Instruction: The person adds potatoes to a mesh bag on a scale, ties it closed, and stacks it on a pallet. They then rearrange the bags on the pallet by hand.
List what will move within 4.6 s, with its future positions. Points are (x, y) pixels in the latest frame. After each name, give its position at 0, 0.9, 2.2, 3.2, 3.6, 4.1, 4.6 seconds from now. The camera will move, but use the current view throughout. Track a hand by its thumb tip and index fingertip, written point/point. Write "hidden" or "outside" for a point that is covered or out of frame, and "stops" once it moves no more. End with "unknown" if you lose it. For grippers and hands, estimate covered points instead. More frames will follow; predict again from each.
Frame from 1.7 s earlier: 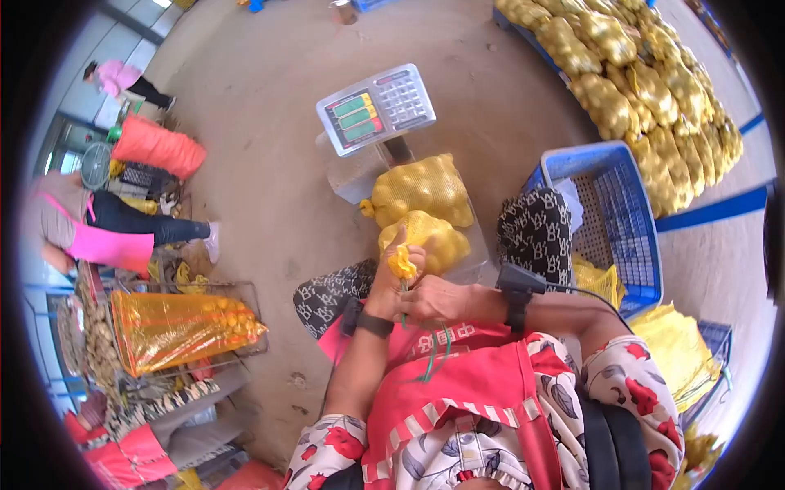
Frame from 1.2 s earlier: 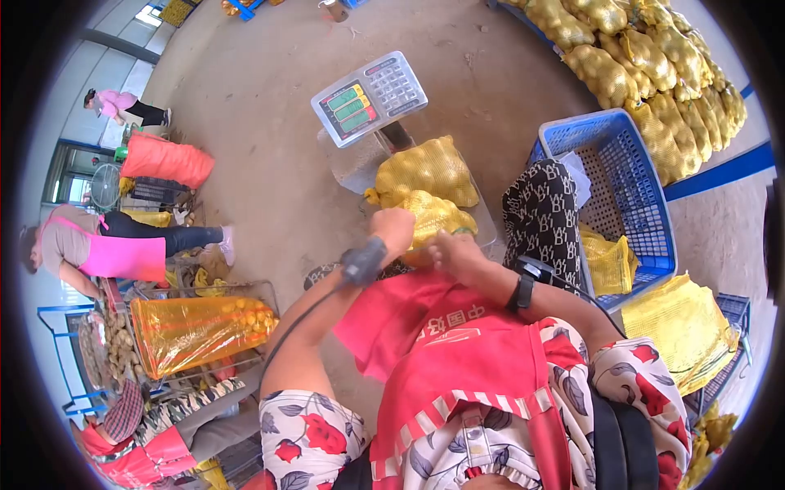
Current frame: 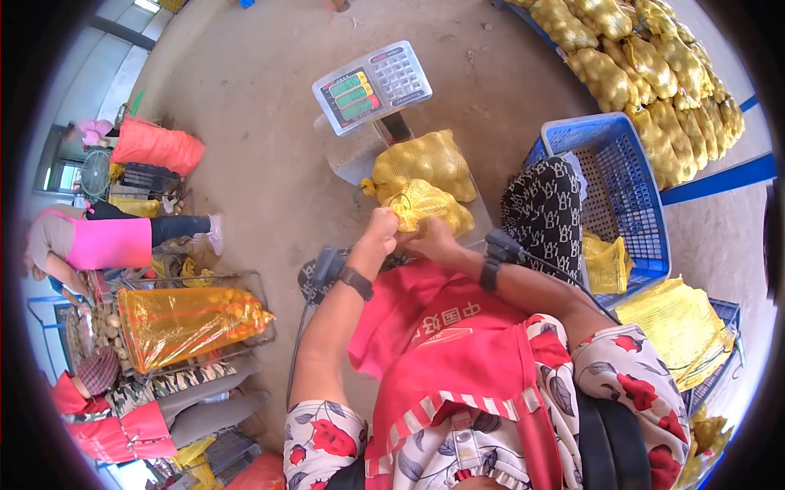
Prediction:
yellow mesh bag of potatoes with green string: (428, 211) (434, 215) (421, 219) (388, 232) (368, 240) (442, 238) (611, 59)
left hand: (402, 207)/(414, 203) (408, 219)/(406, 213) (398, 222)/(403, 215) (396, 226)/(390, 220) (418, 225)/(409, 213) (394, 206)/(399, 204) outside
right hand: (408, 239)/(417, 233) (427, 110)/(430, 115) (412, 226)/(418, 221) (383, 216)/(384, 223) (354, 237)/(351, 238) (366, 281)/(351, 281) unknown

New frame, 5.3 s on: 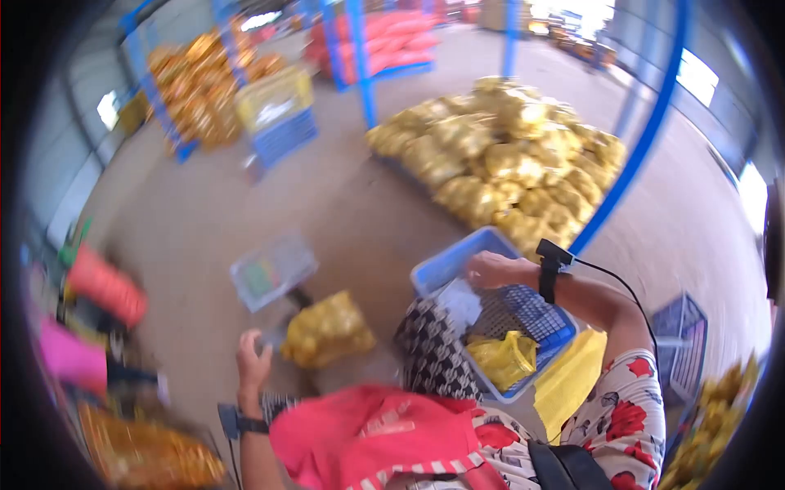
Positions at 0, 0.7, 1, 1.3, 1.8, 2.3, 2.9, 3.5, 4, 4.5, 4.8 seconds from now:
left hand: (269, 347)/(259, 333) (316, 415)/(312, 411) (315, 370)/(313, 363) (328, 373)/(326, 371) (296, 388)/(297, 389) (123, 427)/(119, 424) (126, 324)/(127, 326) (166, 177)/(165, 177) (263, 83)/(263, 84) (348, 57)/(349, 59) (408, 38)/(408, 40)
right hand: (476, 276)/(476, 279) (410, 339)/(412, 339) (394, 346)/(397, 334) (392, 323)/(389, 315) (380, 328)/(374, 329) (237, 292)/(244, 285) (253, 297)/(260, 303) (219, 162)/(221, 169) (279, 134)/(283, 137) (364, 56)/(366, 61) (359, 47)/(363, 50)

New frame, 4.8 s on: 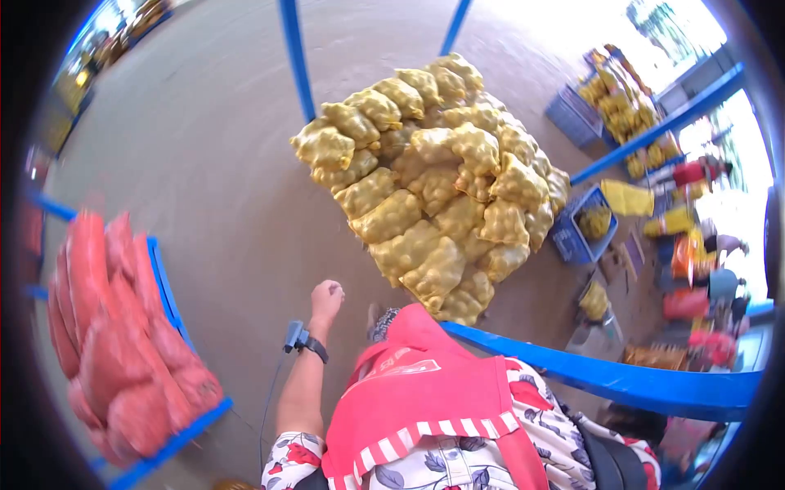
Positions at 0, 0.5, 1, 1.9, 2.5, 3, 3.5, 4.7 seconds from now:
yellow mesh bag of potatoes with green string: (473, 148) (473, 148) (473, 148) (409, 168) (364, 182) (363, 181) (368, 180) (361, 179)
yellow mesh bag of potatoes: (433, 145) (433, 145) (433, 145) (433, 145) (433, 145) (433, 145) (433, 145) (423, 214)
left hand: (338, 288)/(341, 288) (314, 197)/(316, 199) (430, 132)/(432, 126) (397, 143)/(402, 137) (340, 172)/(342, 163) (373, 153)/(371, 148) (378, 150)/(380, 140) (407, 196)/(416, 190)
right hand: (531, 351)/(524, 346) (466, 374)/(460, 377) (484, 161)/(502, 156) (431, 169)/(435, 168) (370, 193)/(382, 191) (376, 168)/(388, 180) (403, 156)/(411, 167) (416, 225)/(415, 232)

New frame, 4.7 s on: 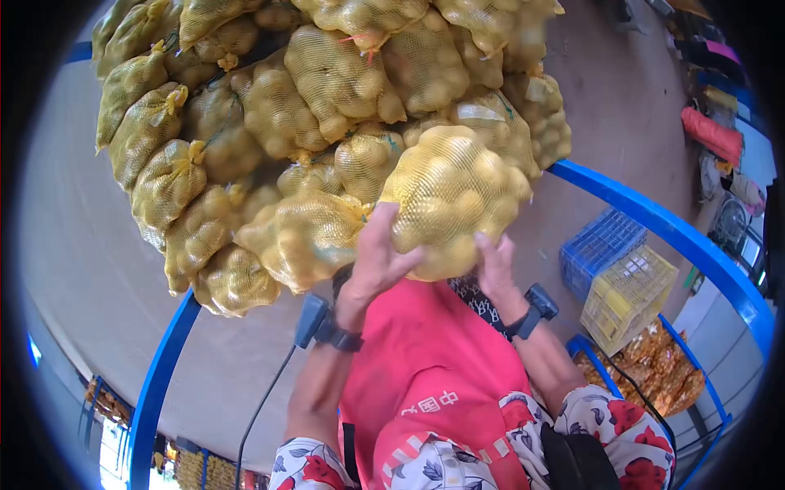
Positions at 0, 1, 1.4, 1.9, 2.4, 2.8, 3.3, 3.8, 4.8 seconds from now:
yellow mesh bag of potatoes: (451, 200) (426, 185) (439, 176) (429, 181) (423, 181) (506, 173) (528, 160) (509, 184) (418, 166)
yellow mesh bag of potatoes: (497, 126) (497, 126) (497, 126) (497, 126) (497, 126) (497, 126) (497, 126) (497, 126) (490, 150)
left hand: (415, 244)/(400, 208) (390, 222)/(371, 189) (431, 217)/(406, 168) (431, 215)/(389, 190) (388, 206)/(381, 209) (481, 212)/(464, 204) (523, 192)/(508, 184) (488, 227)/(475, 217) (509, 112)/(480, 100)
right hand: (476, 235)/(475, 223) (459, 171)/(463, 155) (473, 160)/(479, 148) (462, 153)/(467, 143) (460, 155)/(463, 147) (557, 156)/(551, 146) (565, 146)/(565, 140) (566, 171)/(561, 160) (529, 153)/(523, 164)

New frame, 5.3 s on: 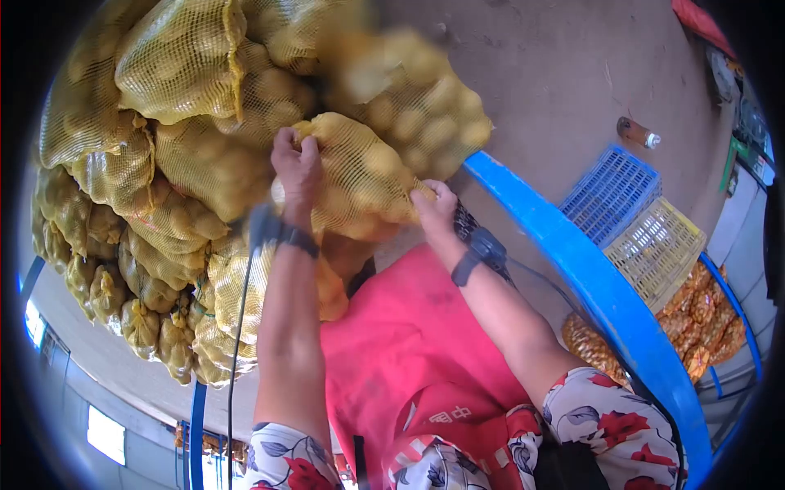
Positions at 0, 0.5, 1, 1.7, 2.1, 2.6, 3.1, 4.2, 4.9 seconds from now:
yellow mesh bag of potatoes: (251, 282) (251, 282) (251, 282) (251, 282) (251, 282) (251, 282) (273, 295) (392, 185) (402, 179)
yellow mesh bag of potatoes: (356, 175) (360, 173) (308, 169) stops
yellow mesh bag of potatoes: (417, 108) (418, 103) (425, 111) (410, 116) (406, 118) (370, 82) stops
left hand: (308, 139)/(303, 138) (344, 166)/(327, 132) (410, 59)/(389, 35) (354, 78)/(348, 70) (326, 127)/(312, 99) (251, 352)/(232, 353) (240, 328)/(237, 314) (362, 248)/(353, 251) (366, 223)/(331, 208)
right hand: (413, 191)/(421, 184) (429, 39)/(443, 27) (456, 79)/(444, 100) (432, 160)/(440, 104) (434, 125)/(446, 81) (335, 289)/(344, 242) (291, 297)/(297, 274) (439, 147)/(409, 119) (409, 113)/(417, 84)

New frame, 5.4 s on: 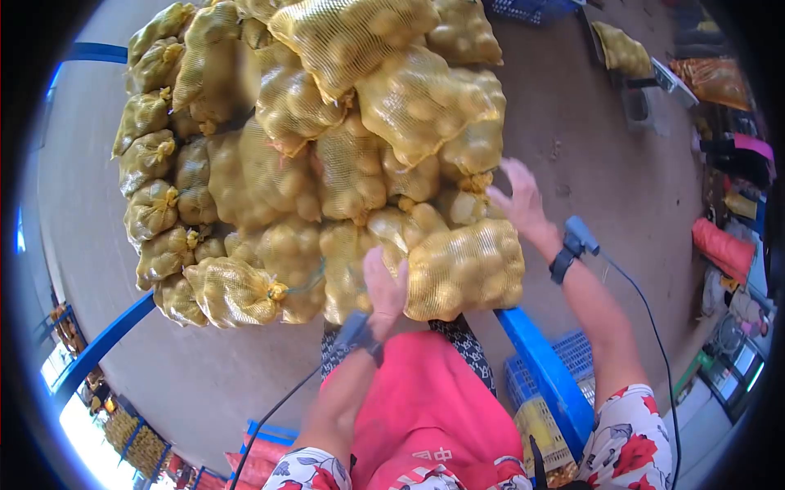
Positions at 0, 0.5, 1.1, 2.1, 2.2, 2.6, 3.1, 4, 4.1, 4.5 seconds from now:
yellow mesh bag of potatoes: (421, 104) (401, 110) (300, 301) (310, 298) (318, 293) (326, 294) (333, 294) (315, 298) stops
yellow mesh bag of potatoes: (353, 34) (353, 34) (353, 34) (353, 34) (353, 34) (353, 34) (353, 34) (259, 164) (194, 222) (183, 233)
left hand: (405, 263)/(382, 245) (351, 265)/(351, 261) (275, 317)/(285, 305) (314, 309)/(292, 287) (327, 298)/(307, 274) (327, 295)/(314, 271) (338, 299)/(321, 275) (322, 298)/(305, 267) (268, 285)/(248, 258) (176, 254)/(166, 240)
right hand: (490, 193)/(505, 161) (430, 124)/(449, 110) (310, 301)/(324, 281) (320, 290)/(319, 268) (325, 287)/(325, 265) (327, 306)/(325, 282) (356, 266)/(350, 237) (266, 127)/(262, 91) (187, 198)/(187, 163) (195, 251)/(184, 216)

